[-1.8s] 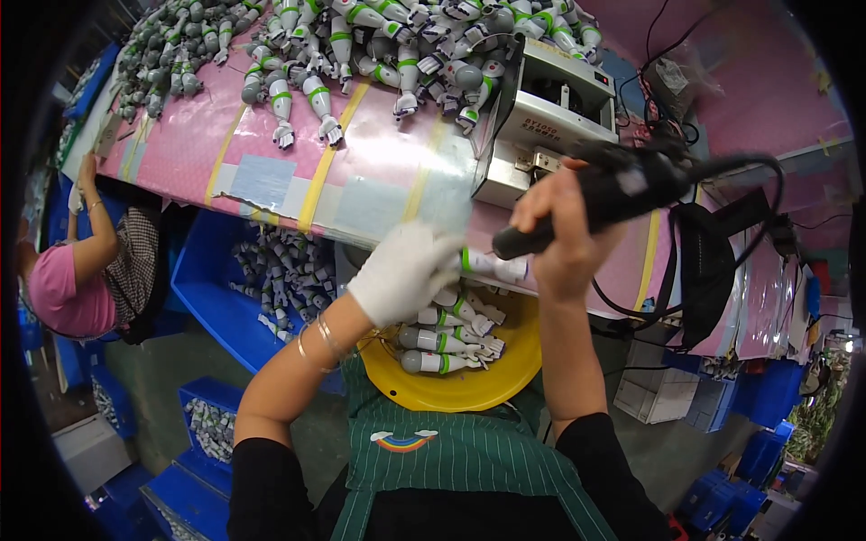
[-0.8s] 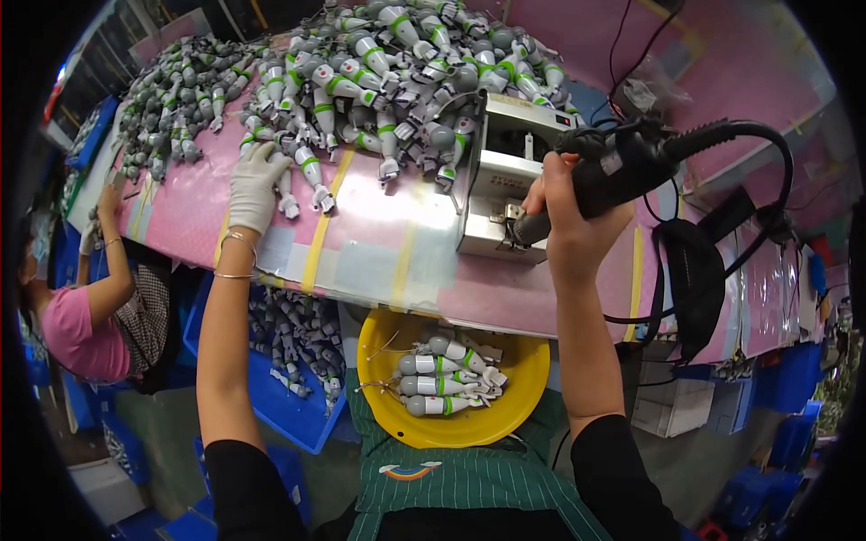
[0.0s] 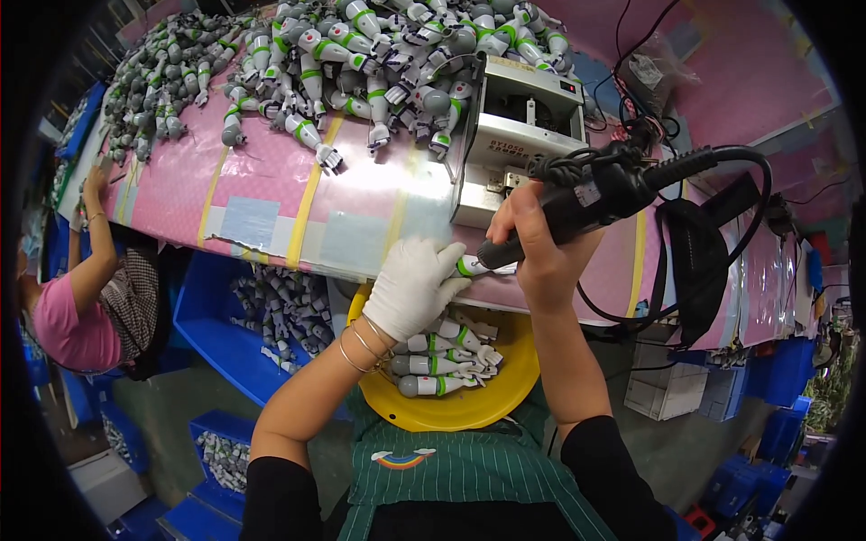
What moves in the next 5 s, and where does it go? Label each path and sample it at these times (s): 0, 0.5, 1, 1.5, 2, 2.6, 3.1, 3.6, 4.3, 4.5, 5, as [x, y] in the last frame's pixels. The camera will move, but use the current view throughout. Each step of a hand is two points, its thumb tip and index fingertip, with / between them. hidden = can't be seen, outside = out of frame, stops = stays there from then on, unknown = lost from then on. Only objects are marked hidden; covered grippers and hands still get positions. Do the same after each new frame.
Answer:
black electric screwdriver: [585, 206] [576, 227] [563, 220] [667, 179] [639, 172] [604, 190] [570, 230] [568, 226] [666, 175] [653, 160] [622, 147]
white and green toy arm: [470, 266] [465, 265] [463, 265] [437, 382] stops
white and green toy arm: [309, 137] [309, 137] [309, 137] [309, 137] [363, 210] [471, 270] [465, 268] [465, 268] [438, 355] stops
white and green toy arm: [233, 122] [233, 122] [233, 122] [233, 122] [233, 122] [233, 122] [233, 122] [233, 122] [223, 120] [222, 119] [339, 223]
left hand: [459, 283]/[463, 251] [464, 284]/[462, 244] [460, 282]/[458, 237] [384, 267]/[387, 243] [349, 209]/[352, 191] [459, 286]/[461, 257] [460, 284]/[460, 260] [462, 282]/[462, 257] [266, 111]/[252, 92] [236, 117]/[235, 106] [325, 241]/[325, 214]
right hand: [516, 192]/[520, 186] [509, 214]/[525, 194] [502, 198]/[511, 193] [619, 140]/[624, 119] [578, 139]/[589, 129] [547, 168]/[553, 156] [501, 215]/[522, 200] [506, 212]/[523, 194] [626, 141]/[626, 116] [596, 123]/[602, 109] [560, 125]/[569, 118]

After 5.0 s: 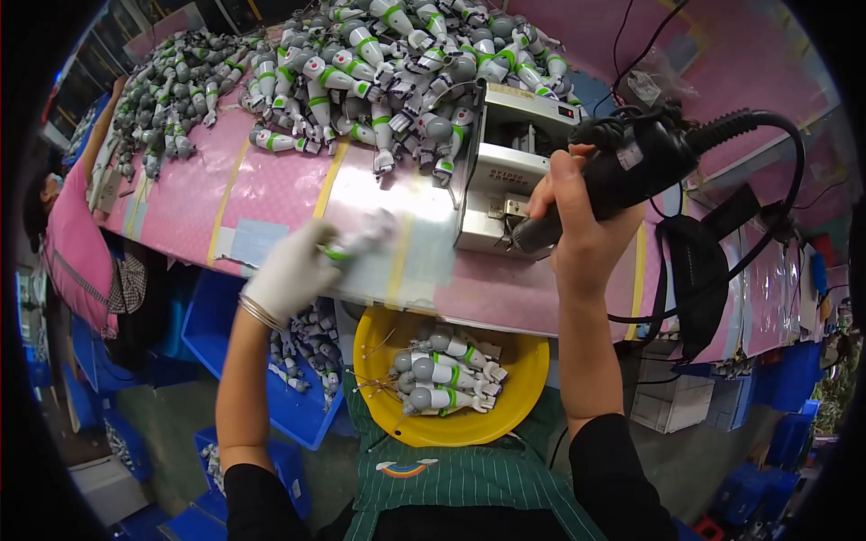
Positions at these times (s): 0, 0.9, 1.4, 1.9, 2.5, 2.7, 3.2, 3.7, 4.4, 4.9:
black electric screwdriver: [616, 176] [568, 248] [635, 243] [640, 258] [579, 254] [570, 257] [569, 270] [555, 255] [652, 197] [621, 181]
white and green toy arm: [346, 248] [465, 293] [442, 399] [442, 399] [442, 399] [442, 399] [442, 399] [442, 399] hidden hidden
white and green toy arm: [279, 141] [279, 141] [269, 146] [270, 203] [466, 292] [464, 289] [463, 288] [462, 288] [448, 358] [448, 358]
white and green toy arm: [383, 133] [383, 133] [383, 133] [383, 133] [383, 133] [383, 133] [383, 133] [383, 133] [382, 137] [427, 250]
left hand: [333, 264]/[333, 238] [460, 307]/[459, 284] [277, 148]/[280, 133] [271, 207]/[274, 189] [463, 304]/[460, 279] [464, 300]/[458, 279] [465, 300]/[457, 282] [460, 300]/[457, 278] [373, 123]/[379, 116] [428, 248]/[423, 228]
right hand: [556, 157]/[565, 149] [508, 235]/[518, 221] [610, 234]/[595, 190] [612, 239]/[599, 202] [522, 236]/[527, 222] [512, 244]/[527, 224] [505, 258]/[529, 229] [500, 235]/[510, 228] [600, 167]/[601, 143] [564, 163]/[570, 156]

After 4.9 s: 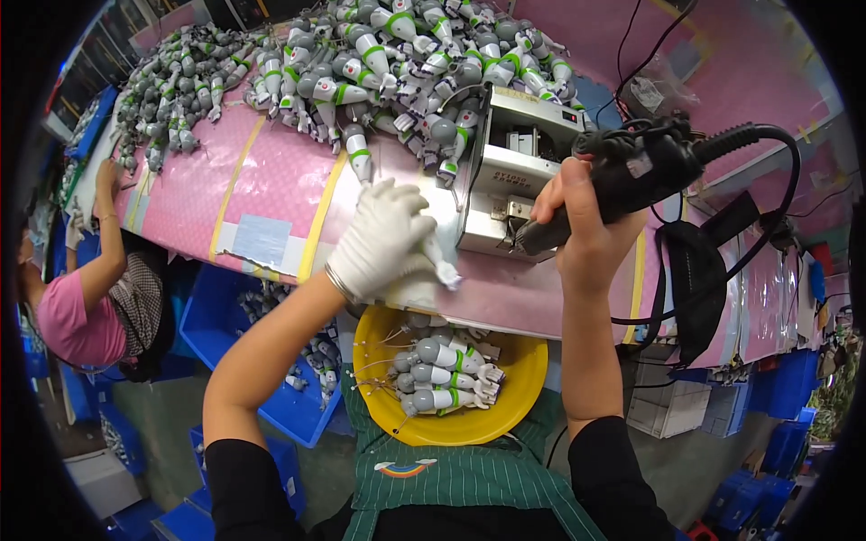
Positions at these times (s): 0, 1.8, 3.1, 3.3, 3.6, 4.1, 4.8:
black electric screwdriver: [622, 183] [558, 246] [577, 232] [569, 254] [571, 258] [563, 250] [647, 241]
white and green toy arm: [429, 249] [465, 296] hidden hidden hidden hidden hidden
white and green toy arm: [357, 149] [357, 149] [473, 293] [475, 292] [475, 292] [476, 291] [435, 368]
left hand: [429, 247]/[425, 227] [461, 308]/[457, 289] [463, 306]/[468, 281] [465, 306]/[467, 283] [467, 306]/[468, 282] [467, 304]/[470, 281] [378, 280]/[383, 257]
right hand: [567, 164]/[573, 157] [502, 233]/[508, 228] [517, 222]/[521, 222] [507, 238]/[525, 221] [511, 248]/[534, 224] [504, 226]/[514, 222] [617, 213]/[617, 188]

